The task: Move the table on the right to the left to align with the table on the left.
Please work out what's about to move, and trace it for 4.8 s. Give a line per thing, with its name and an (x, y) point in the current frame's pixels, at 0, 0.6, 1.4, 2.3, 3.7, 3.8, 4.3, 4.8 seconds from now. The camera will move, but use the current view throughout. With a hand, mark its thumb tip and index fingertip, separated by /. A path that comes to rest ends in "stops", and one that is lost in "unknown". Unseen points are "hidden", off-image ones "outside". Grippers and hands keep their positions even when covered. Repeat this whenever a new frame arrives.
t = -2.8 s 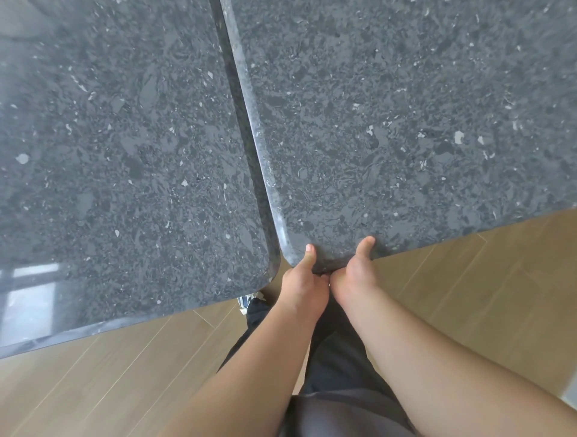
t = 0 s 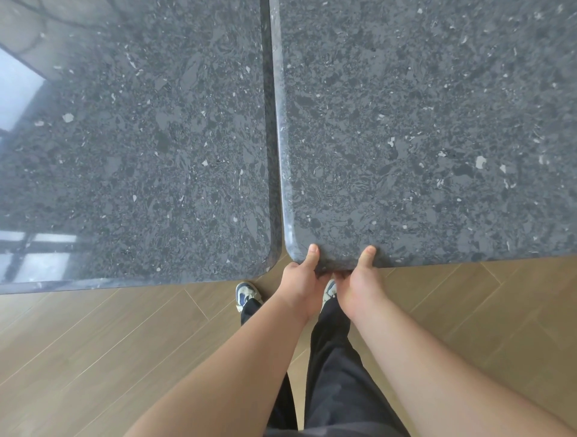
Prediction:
dark speckled square table: (424, 117) (425, 114) (434, 115) (445, 102) (445, 102) (445, 102) (445, 104) (449, 101)
left hand: (315, 247)/(326, 253) (316, 246)/(320, 250) (317, 247)/(322, 252) (288, 282)/(296, 268) (338, 274)/(344, 261) (356, 279)/(357, 269) (338, 239)/(348, 239) (336, 236)/(345, 239)
right hand: (369, 247)/(347, 248) (394, 235)/(369, 235) (393, 244)/(367, 243) (370, 268)/(362, 260) (451, 266)/(438, 254) (452, 275)/(439, 263) (438, 232)/(418, 238) (437, 234)/(418, 237)

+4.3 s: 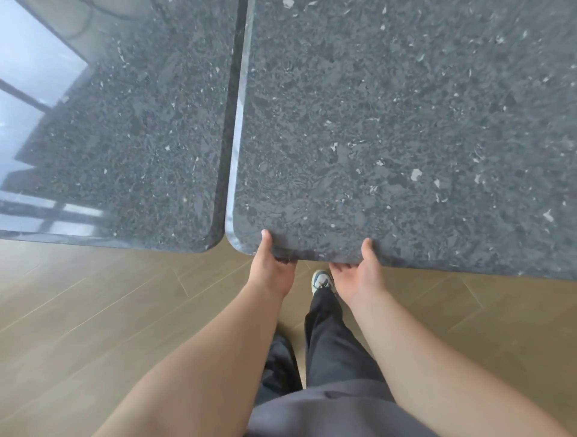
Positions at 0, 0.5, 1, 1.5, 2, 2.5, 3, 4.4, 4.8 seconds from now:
dark speckled square table: (401, 117) (402, 114) (416, 96) (423, 100) (399, 111) (392, 114) (401, 115) stops
left hand: (271, 229)/(285, 232) (270, 227)/(285, 231) (271, 227)/(282, 233) (271, 228)/(283, 233) (271, 231)/(279, 236) (269, 232)/(280, 238) (266, 256)/(272, 253) outside outside
right hand: (362, 234)/(348, 239) (362, 236)/(350, 238) (363, 238)/(352, 242) (363, 240)/(351, 241) (364, 240)/(349, 241) (362, 239)/(346, 238) (347, 247)/(343, 247) outside outside

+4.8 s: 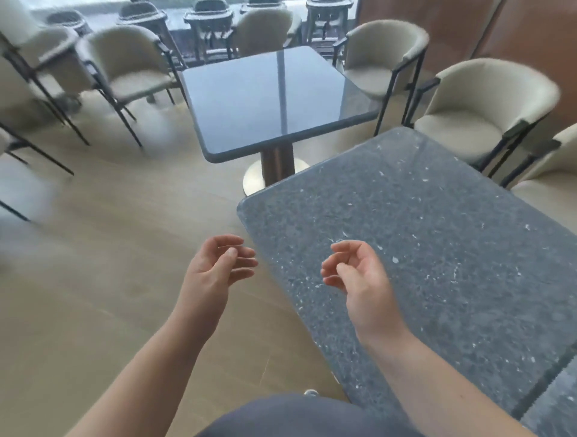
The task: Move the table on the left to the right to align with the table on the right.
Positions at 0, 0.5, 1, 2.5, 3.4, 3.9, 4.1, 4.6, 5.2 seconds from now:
dark speckled square table: (275, 95) (275, 95) (275, 95) (275, 95) (264, 111) (264, 110) (264, 110) (265, 111) (270, 114)
left hand: (228, 251)/(240, 244) (114, 227)/(124, 219) (29, 179)/(38, 171) (192, 133)/(195, 142) (213, 142)/(216, 154) (212, 141)/(214, 149) (213, 141)/(214, 149) (222, 147)/(225, 158) (233, 153)/(235, 165)
right hand: (340, 270)/(330, 252) (221, 216)/(208, 204) (113, 177)/(98, 166) (215, 145)/(223, 158) (219, 148)/(220, 158) (218, 150)/(219, 158) (219, 150)/(220, 159) (229, 156)/(229, 160) (242, 162)/(242, 167)

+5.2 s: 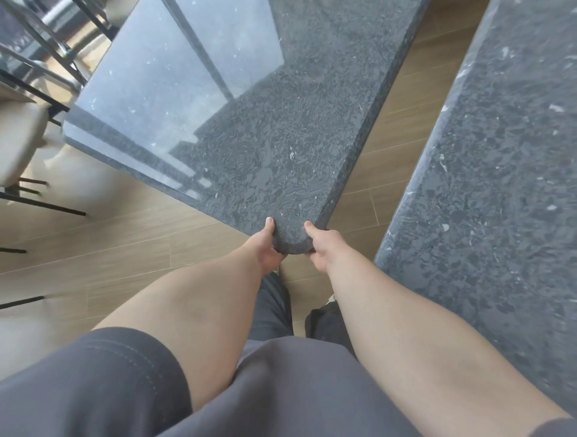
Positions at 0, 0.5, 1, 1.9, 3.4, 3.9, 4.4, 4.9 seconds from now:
dark speckled square table: (252, 90) (259, 90) (258, 89) (239, 76) stops
left hand: (274, 217)/(285, 228) (297, 219)/(304, 228) (304, 219)/(314, 226) (226, 230)/(237, 227) outside outside outside outside
right hand: (301, 223)/(299, 227) (325, 225)/(322, 228) (336, 224)/(335, 229) (307, 236)/(308, 217) outside outside outside outside

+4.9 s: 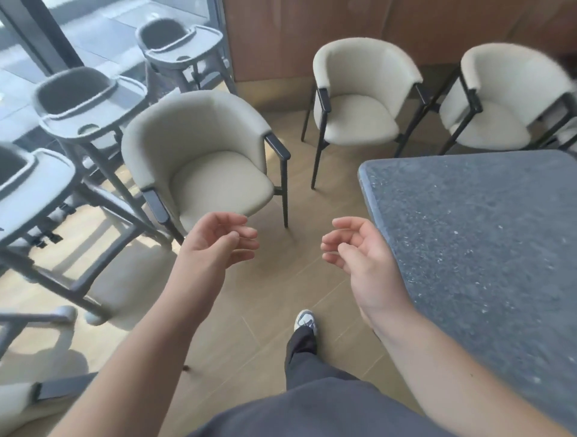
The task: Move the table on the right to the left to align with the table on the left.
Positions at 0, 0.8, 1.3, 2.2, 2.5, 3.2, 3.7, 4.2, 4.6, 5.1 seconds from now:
dark speckled square table: (500, 279) (500, 279) (500, 279) (500, 279) (500, 279) (500, 279) (500, 279) (500, 279) (500, 279) (488, 247)
left hand: (233, 240)/(245, 225) (293, 76)/(304, 67) (369, 50)/(377, 50) (456, 53)/(466, 53) (480, 34)/(488, 32) (576, 59)/outside outside outside outside/(574, 164) (566, 165)/(555, 167)
right hand: (343, 250)/(332, 227) (354, 89)/(351, 76) (399, 85)/(402, 70) (471, 79)/(483, 67) (479, 61)/(491, 51) (564, 86)/outside outside outside (564, 144)/(558, 151) (546, 161)/(535, 164)

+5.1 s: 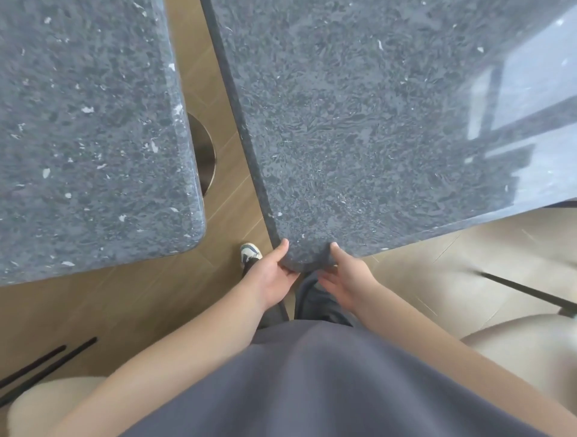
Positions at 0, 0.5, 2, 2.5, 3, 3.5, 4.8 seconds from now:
dark speckled square table: (397, 104) (391, 110) (387, 95) (386, 88) (394, 85) (406, 35) (406, 35)
left hand: (289, 242)/(301, 241) (290, 241)/(303, 244) (238, 221)/(251, 228) (231, 219)/(244, 225) (238, 248)/(245, 243) (274, 245)/(279, 232) outside
right hand: (328, 244)/(324, 253) (328, 240)/(313, 245) (277, 227)/(269, 230) (268, 225)/(260, 229) (265, 240)/(254, 244) (367, 230)/(348, 225) outside

